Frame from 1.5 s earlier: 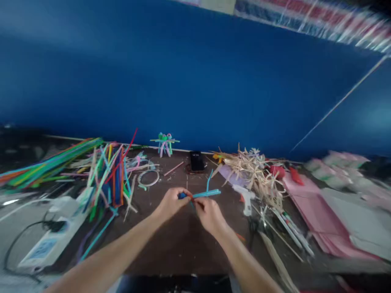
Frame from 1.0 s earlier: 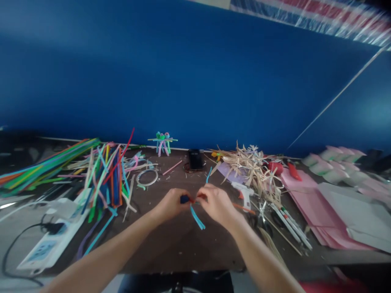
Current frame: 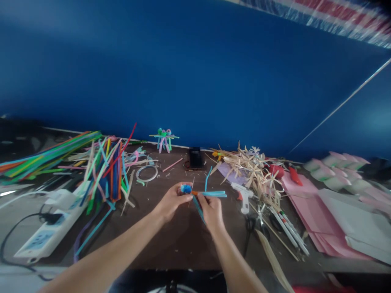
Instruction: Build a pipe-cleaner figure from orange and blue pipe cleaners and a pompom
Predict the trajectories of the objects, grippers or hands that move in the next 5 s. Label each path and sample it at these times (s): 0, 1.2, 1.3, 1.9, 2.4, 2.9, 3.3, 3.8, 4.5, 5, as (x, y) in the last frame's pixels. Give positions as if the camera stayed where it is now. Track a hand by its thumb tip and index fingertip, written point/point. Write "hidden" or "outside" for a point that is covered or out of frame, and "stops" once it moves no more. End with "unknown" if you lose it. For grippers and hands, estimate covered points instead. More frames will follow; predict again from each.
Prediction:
blue and orange pipe-cleaner figure: (193, 193) (192, 196) (193, 196) (192, 197) (187, 195) (187, 197) (189, 200) (190, 199) stops
left hand: (193, 196)/(193, 188) (195, 195)/(196, 197) (195, 195)/(196, 197) (195, 197)/(197, 197) (191, 193)/(191, 192) (191, 196)/(192, 195) (192, 197)/(191, 198) (191, 197)/(191, 199) (192, 197)/(194, 199) (193, 197)/(193, 195)
right hand: (199, 193)/(195, 204) (196, 196)/(195, 203) (196, 196)/(195, 203) (195, 198)/(191, 200) (192, 208)/(188, 203) (190, 212)/(186, 200) (195, 209)/(189, 196) (196, 202)/(192, 197) (197, 198)/(196, 199) (196, 197)/(195, 197)

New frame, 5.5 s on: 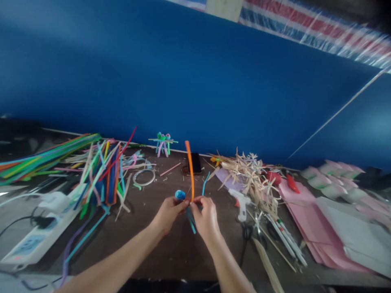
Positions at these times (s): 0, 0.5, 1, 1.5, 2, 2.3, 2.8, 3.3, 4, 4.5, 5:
left hand: (191, 201)/(189, 203) (190, 203)/(190, 204) (189, 211)/(192, 211) (191, 203)/(192, 201) (191, 196)/(189, 195) (195, 204)/(193, 201) (195, 200)/(196, 200) (192, 199)/(193, 202) (190, 199)/(188, 206) (188, 197)/(190, 199) unknown
right hand: (194, 203)/(193, 204) (193, 200)/(193, 208) (192, 205)/(194, 208) (196, 199)/(193, 203) (199, 197)/(192, 199) (203, 200)/(197, 211) (199, 199)/(195, 207) (196, 204)/(194, 207) (194, 212)/(188, 204) (192, 210)/(188, 201) (192, 206)/(190, 204)

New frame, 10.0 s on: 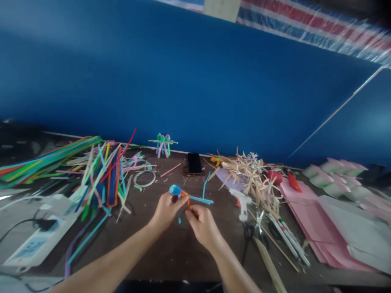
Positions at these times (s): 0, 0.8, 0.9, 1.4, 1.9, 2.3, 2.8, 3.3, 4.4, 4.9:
blue and orange pipe-cleaner figure: (186, 196) (187, 199) (186, 198) (186, 201) (186, 205) (185, 201) (185, 204) (184, 203) (184, 204) (186, 196)
left hand: (188, 197)/(188, 197) (188, 200)/(187, 200) (188, 199)/(187, 198) (187, 200)/(186, 201) (187, 205)/(185, 205) (186, 201)/(186, 202) (187, 204)/(184, 204) (186, 202)/(184, 202) (188, 203)/(186, 204) (190, 197)/(192, 197)
right hand: (188, 210)/(188, 221) (191, 205)/(192, 216) (190, 204)/(189, 215) (187, 215)/(186, 222) (194, 205)/(194, 212) (184, 218)/(184, 230) (196, 208)/(196, 217) (181, 218)/(182, 228) (192, 206)/(190, 209) (190, 201)/(189, 205)

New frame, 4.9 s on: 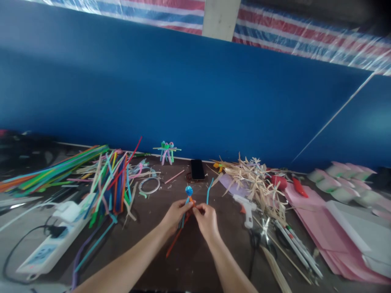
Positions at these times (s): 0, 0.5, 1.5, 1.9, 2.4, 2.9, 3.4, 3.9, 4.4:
blue and orange pipe-cleaner figure: (191, 203) (194, 201) (187, 197) stops
black smartphone: (197, 169) (197, 169) (197, 163) (198, 164) (206, 151) (205, 154) stops
left hand: (194, 203)/(196, 203) (198, 199)/(199, 203) (187, 195)/(188, 195) stops
right hand: (195, 207)/(193, 212) (195, 203)/(195, 210) (191, 171)/(204, 168) (193, 173)/(204, 167) (199, 160)/(213, 154) (201, 160)/(208, 155) (209, 157)/(207, 157) (202, 162)/(207, 157) (203, 159)/(206, 159)

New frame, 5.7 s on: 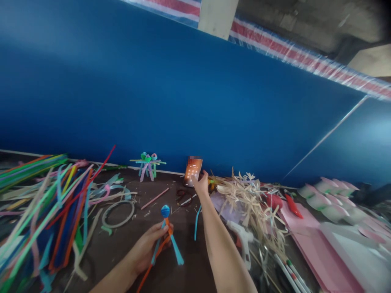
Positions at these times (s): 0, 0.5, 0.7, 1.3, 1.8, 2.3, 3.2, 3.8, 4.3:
blue and orange pipe-cleaner figure: (169, 228) (169, 228) (168, 227) (169, 230) (173, 241) (176, 241) (172, 268) (175, 271) (174, 261)
left hand: (170, 227)/(172, 227) (170, 227)/(172, 226) (169, 227)/(172, 226) (171, 229)/(173, 226) (175, 249)/(177, 235) (154, 248)/(162, 231) (167, 259)/(174, 246) (172, 271)/(177, 269) (171, 261)/(175, 257)
right hand: (193, 176)/(203, 170) (192, 187)/(201, 178) (191, 189)/(200, 179) (175, 235)/(176, 238) (181, 244)/(179, 245) (185, 244)/(183, 247) (184, 265)/(177, 259) (181, 267)/(182, 258) (178, 287)/(172, 277)

